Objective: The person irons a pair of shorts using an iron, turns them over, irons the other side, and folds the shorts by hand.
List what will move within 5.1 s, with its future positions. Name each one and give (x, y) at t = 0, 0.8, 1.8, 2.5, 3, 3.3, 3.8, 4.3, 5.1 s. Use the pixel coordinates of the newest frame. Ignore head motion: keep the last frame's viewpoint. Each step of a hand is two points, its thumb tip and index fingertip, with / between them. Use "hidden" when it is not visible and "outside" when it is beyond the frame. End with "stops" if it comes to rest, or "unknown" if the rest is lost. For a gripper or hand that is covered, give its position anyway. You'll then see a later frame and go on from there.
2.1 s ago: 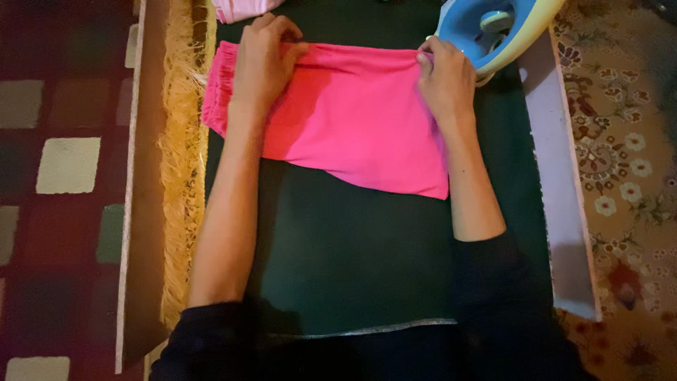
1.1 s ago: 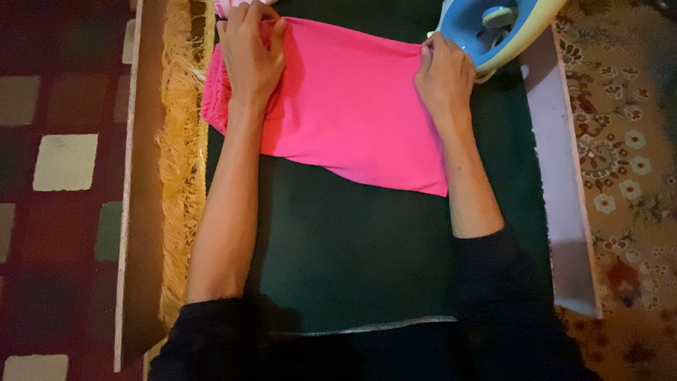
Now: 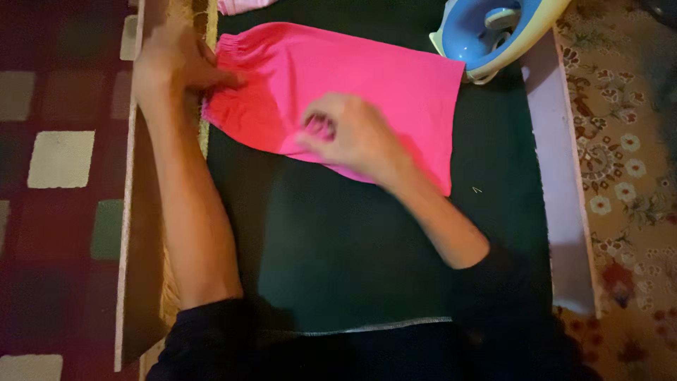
blue and cream iron: (497, 28) (497, 28) (497, 28) (497, 28) outside outside (454, 117) (450, 125) (443, 113)
left hand: (236, 61)/(204, 38) (211, 81)/(192, 60) (306, 49)/(285, 15) (455, 112)/(439, 65) (437, 98)/(437, 64) (445, 112)/(435, 63) (390, 81)/(384, 51) (399, 98)/(392, 60) (397, 97)/(398, 62)
right hand: (304, 142)/(310, 127) (291, 148)/(297, 136) (372, 93)/(399, 58) (481, 45)/(556, 10) outside outside (440, 78)/(446, 39) (444, 86)/(452, 50) (437, 67)/(442, 34)

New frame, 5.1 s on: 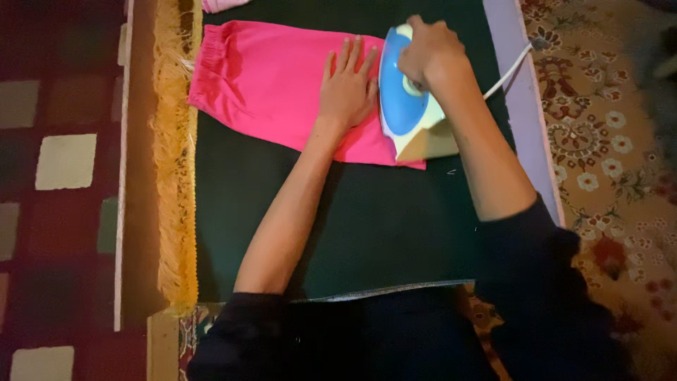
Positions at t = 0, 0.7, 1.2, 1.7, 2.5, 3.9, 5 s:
blue and cream iron: (416, 91) (422, 79) (435, 120) (421, 95) (414, 115) (383, 91) (354, 72)
left hand: (374, 80)/(372, 47) (375, 81)/(377, 49) (372, 71)/(366, 41) (352, 63)/(350, 34) (322, 59)/(339, 37) (308, 62)/(316, 38) (297, 56)/(289, 35)
right hand: (408, 48)/(411, 17) (412, 45)/(417, 8) (423, 88)/(433, 53) (398, 75)/(400, 43) (404, 139)/(381, 100) (360, 88)/(355, 48) (323, 42)/(322, 5)

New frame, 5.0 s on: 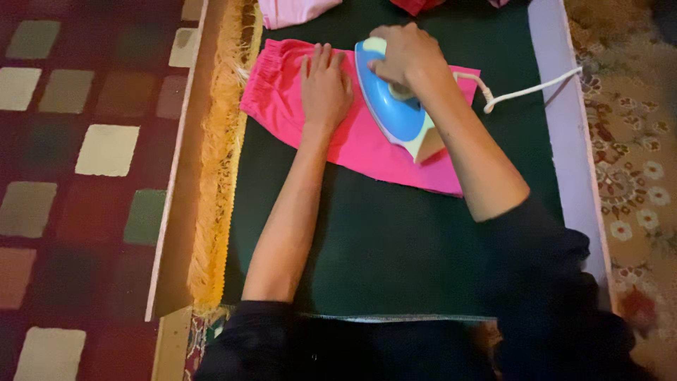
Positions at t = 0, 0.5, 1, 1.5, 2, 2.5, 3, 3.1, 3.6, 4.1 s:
blue and cream iron: (400, 95) (414, 115) (410, 116) (393, 94) (413, 129) (401, 110) (367, 95) (361, 94) (374, 103) (373, 118)
left hand: (344, 75)/(339, 55) (520, 367)/(540, 337) outside (330, 75)/(327, 52) (329, 66)/(322, 40) (334, 72)/(335, 47) (272, 30)/(298, 23) (267, 31)/(294, 23) (271, 31)/(293, 23) (281, 47)/(257, 60)
right hand: (373, 64)/(377, 30) (382, 86)/(388, 54) (380, 91)/(386, 55) (364, 66)/(368, 27) (383, 100)/(392, 65) (374, 84)/(371, 47) (334, 81)/(341, 35) (329, 74)/(350, 51) (341, 87)/(357, 58) (340, 96)/(362, 73)

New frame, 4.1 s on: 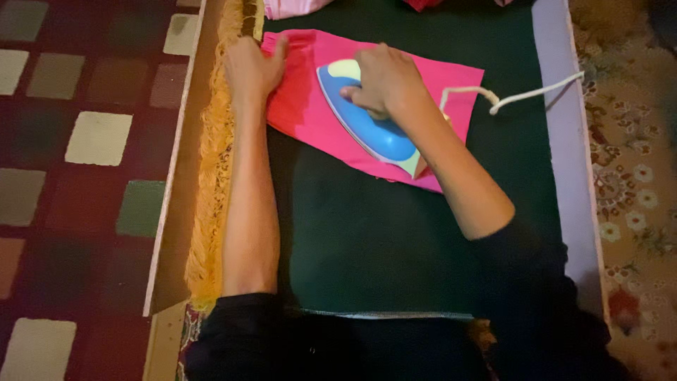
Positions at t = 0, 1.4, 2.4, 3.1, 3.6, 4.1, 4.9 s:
blue and cream iron: (377, 116) (351, 85) (365, 115) (360, 109) (340, 103) (404, 134) (408, 140)
left hand: (285, 41)/(259, 53) (274, 53)/(257, 57) (276, 60)/(266, 49) (277, 58)/(256, 60) (268, 93)/(246, 97) (274, 88)/(252, 98) (273, 89)/(255, 92)
right hand: (344, 93)/(366, 71) (320, 64)/(328, 35) (335, 108)/(329, 68) (325, 108)/(323, 66) (304, 98)/(294, 60) (372, 138)/(366, 101) (371, 144)/(360, 105)

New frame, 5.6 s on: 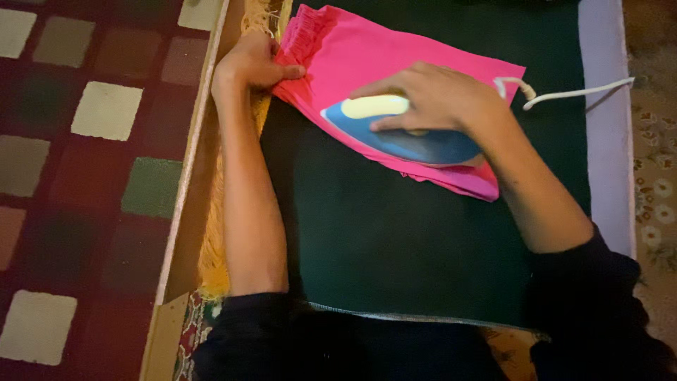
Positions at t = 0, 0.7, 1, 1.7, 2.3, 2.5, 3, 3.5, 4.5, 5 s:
blue and cream iron: (406, 127) (375, 114) (437, 147) (430, 142) (470, 151) (461, 138) (438, 117) (466, 113) (482, 123) (484, 96)
left hand: (298, 77)/(270, 72) (289, 67)/(267, 72) (292, 87)/(274, 71) (284, 95)/(271, 55) (386, 116)/(386, 86) (357, 110)/(354, 71) (350, 114)/(345, 73) (424, 103)/(423, 66) (425, 96)/(435, 62) (428, 97)/(437, 60)
right hand: (371, 137)/(352, 94) (332, 104)/(324, 64) (395, 138)/(393, 97) (388, 136)/(382, 96) (429, 139)/(442, 97) (422, 113)/(435, 75) (417, 93)/(429, 40) (466, 86)/(481, 51) (485, 88)/(499, 50) (485, 62)/(502, 27)

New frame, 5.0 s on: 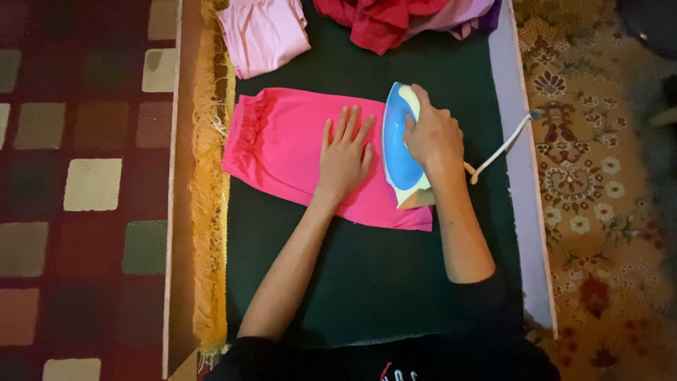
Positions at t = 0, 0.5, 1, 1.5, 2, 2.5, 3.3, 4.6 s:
blue and cream iron: (413, 146) (425, 186) (428, 176) (428, 157) (425, 168) (412, 172) (426, 151) (408, 181)
left hand: (370, 146)/(371, 115) (370, 145)/(369, 115) (370, 147)/(368, 117) (460, 244)/(460, 239) (452, 319)/(458, 321) (295, 96)/(290, 100) (392, 140)/(387, 111) (325, 120)/(323, 92)
right hand: (408, 119)/(418, 87) (422, 164)/(433, 127) (427, 155)/(436, 117) (423, 146)/(435, 102) (423, 147)/(433, 110) (397, 156)/(398, 115) (425, 124)/(435, 90) (396, 186)/(380, 148)

